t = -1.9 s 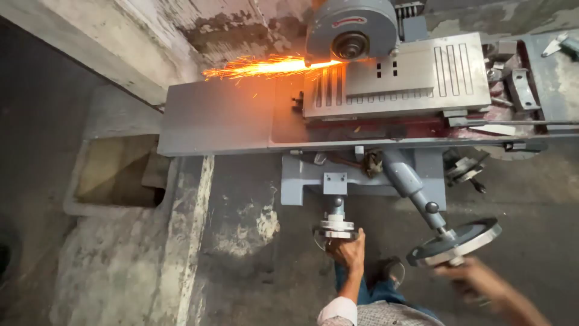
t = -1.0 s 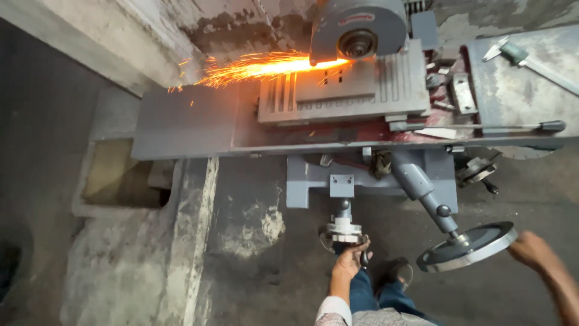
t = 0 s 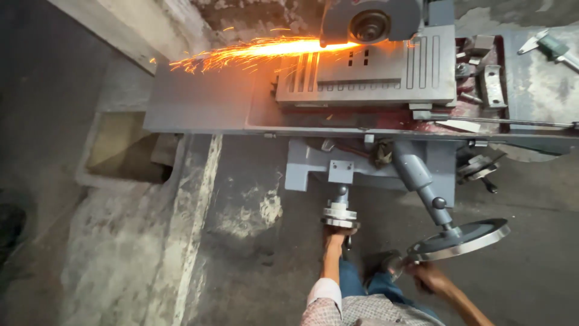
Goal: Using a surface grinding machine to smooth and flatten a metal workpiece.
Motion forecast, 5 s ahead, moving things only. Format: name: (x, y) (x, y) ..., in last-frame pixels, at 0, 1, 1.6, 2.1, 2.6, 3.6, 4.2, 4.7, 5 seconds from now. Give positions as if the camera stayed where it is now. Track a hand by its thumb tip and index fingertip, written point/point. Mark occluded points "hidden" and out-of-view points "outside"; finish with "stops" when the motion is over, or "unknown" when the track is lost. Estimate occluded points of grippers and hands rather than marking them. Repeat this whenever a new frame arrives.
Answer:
large metal handwheel with crank handle: (458, 240) (457, 244) (459, 244) (464, 245) (467, 250) (454, 242) (452, 237) (470, 244) (471, 244)
left hand: (356, 230)/(346, 221) (334, 222)/(317, 220) (318, 216)/(323, 226) (320, 212)/(334, 221) (337, 226)/(323, 217) (330, 222)/(329, 212) (340, 219)/(313, 209) (317, 215)/(335, 229) (325, 217)/(336, 229)
right hand: (410, 269)/(414, 270) (436, 274)/(448, 278) (419, 276)/(422, 276) (447, 272)/(447, 272) (508, 249)/(508, 241) (471, 263)/(474, 265) (437, 253)/(439, 257) (463, 266)/(464, 264) (463, 270)/(462, 266)

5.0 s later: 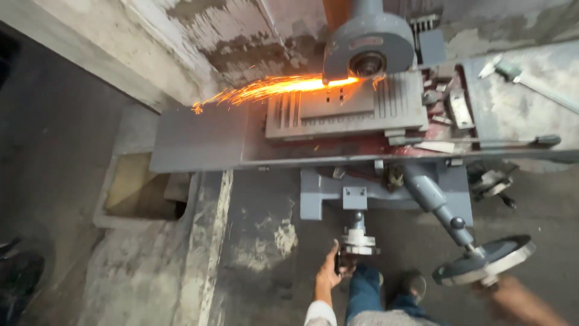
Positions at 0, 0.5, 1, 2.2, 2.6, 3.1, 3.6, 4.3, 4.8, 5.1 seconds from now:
large metal handwheel with crank handle: (484, 260) (481, 262) (471, 259) (473, 261) (474, 259) (470, 255) (475, 251) (469, 259) (477, 255) (473, 255)
small metal handwheel with dial: (359, 248) (355, 249) (348, 248) (349, 252) (350, 247) stops
left hand: (334, 241)/(346, 252) (336, 243)/(354, 257) (330, 243)/(356, 246) (358, 247)/(360, 249) (360, 244)/(362, 246) (372, 242)/(354, 230) (372, 241)/(359, 233) (372, 245)/(358, 240) (376, 258)/(360, 256) (379, 245)/(374, 251)
right hand: (480, 288)/(478, 284) (520, 266)/(524, 266) (519, 274)/(504, 268) (503, 257)/(507, 257) (473, 263)/(476, 251) (419, 284)/(426, 291) (444, 277)/(446, 282) (462, 284)/(457, 288) (429, 286)/(434, 283) (513, 247)/(520, 250)

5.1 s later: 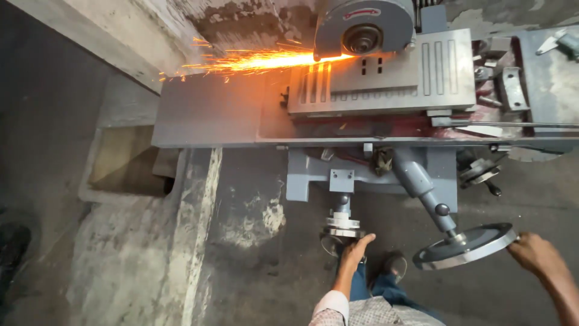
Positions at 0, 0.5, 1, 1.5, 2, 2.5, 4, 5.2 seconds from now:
left hand: (373, 234)/(367, 240) (363, 241)/(360, 232) (354, 233)/(341, 223) (356, 237)/(345, 226) (358, 241)/(347, 229) (343, 228)/(325, 226) (329, 223)/(327, 228) (356, 233)/(326, 220)
right hand: (506, 241)/(512, 243) (495, 232)/(498, 236) (421, 272)/(420, 270) (415, 279)/(424, 289) (411, 281)/(407, 280) (448, 273)/(445, 271) (480, 277)/(472, 271) (508, 245)/(506, 247)

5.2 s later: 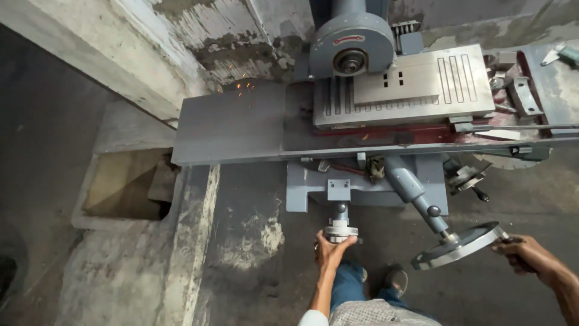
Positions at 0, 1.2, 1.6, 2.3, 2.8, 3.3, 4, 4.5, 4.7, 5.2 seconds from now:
left hand: (354, 241)/(323, 231) (330, 234)/(340, 247) (343, 239)/(342, 252) (326, 238)/(352, 243) (337, 235)/(352, 239) (347, 237)/(350, 241) (352, 238)/(353, 241) (365, 237)/(350, 228) stops
right hand: (498, 246)/(496, 249) (492, 259)/(493, 265) (439, 285)/(447, 289) (500, 251)/(507, 256) (501, 253)/(504, 254) (452, 255)/(453, 253) (489, 251)/(489, 257) (487, 261)/(483, 258) (451, 252)/(451, 250) (465, 273)/(455, 268)

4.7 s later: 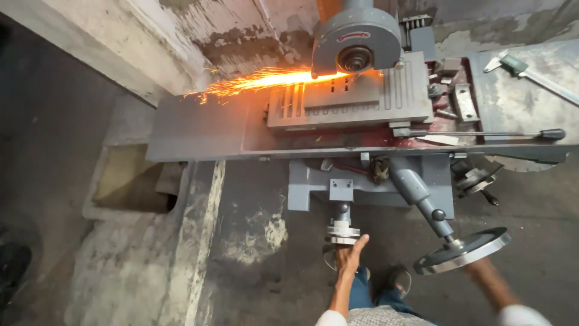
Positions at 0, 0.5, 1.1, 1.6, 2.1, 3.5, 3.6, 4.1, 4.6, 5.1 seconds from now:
left hand: (367, 238)/(354, 229) (363, 237)/(352, 229) (368, 240)/(357, 242) (363, 248)/(365, 244) (364, 249)/(363, 243) (358, 247)/(344, 236) (356, 244)/(341, 235) (341, 240)/(326, 236) (321, 231)/(324, 234) (328, 227)/(348, 235)
right hand: (455, 253)/(455, 251) (469, 274)/(458, 269) (452, 271)/(449, 273) (490, 261)/(482, 259) (498, 257)/(493, 258) (419, 286)/(418, 294) (458, 266)/(455, 271) (412, 281)/(420, 284) (415, 292)/(420, 293) (428, 282)/(433, 279)

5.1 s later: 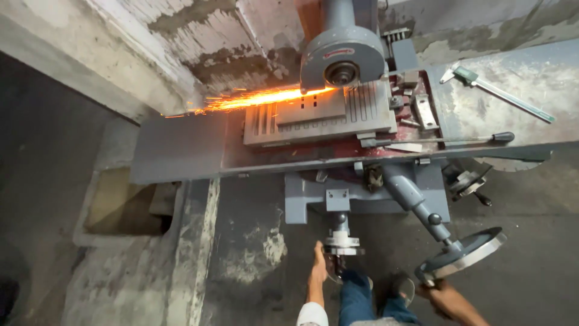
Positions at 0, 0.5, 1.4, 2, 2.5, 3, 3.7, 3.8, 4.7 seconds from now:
large metal handwheel with crank handle: (460, 254) (448, 257) (444, 252) (449, 255) (446, 250) (447, 253) (439, 253) (445, 252) (456, 253)
small metal handwheel with dial: (343, 249) (335, 254) (332, 248) (334, 249) (334, 245) (334, 249) (328, 250) (332, 250) (338, 248)
left hand: (318, 239)/(339, 246) (327, 255)/(320, 247) (335, 247)/(320, 238) (342, 254)/(310, 245) (342, 250)/(315, 239) (353, 249)/(312, 243) (315, 242)/(330, 256) (321, 245)/(332, 253) (350, 245)/(346, 254)
right hand: (419, 289)/(424, 285) (474, 271)/(476, 270) (477, 260)/(479, 262) (463, 249)/(462, 254) (454, 252)/(455, 249) (406, 288)/(413, 292) (458, 265)/(460, 264) (472, 248)/(471, 246) (410, 286)/(421, 293)

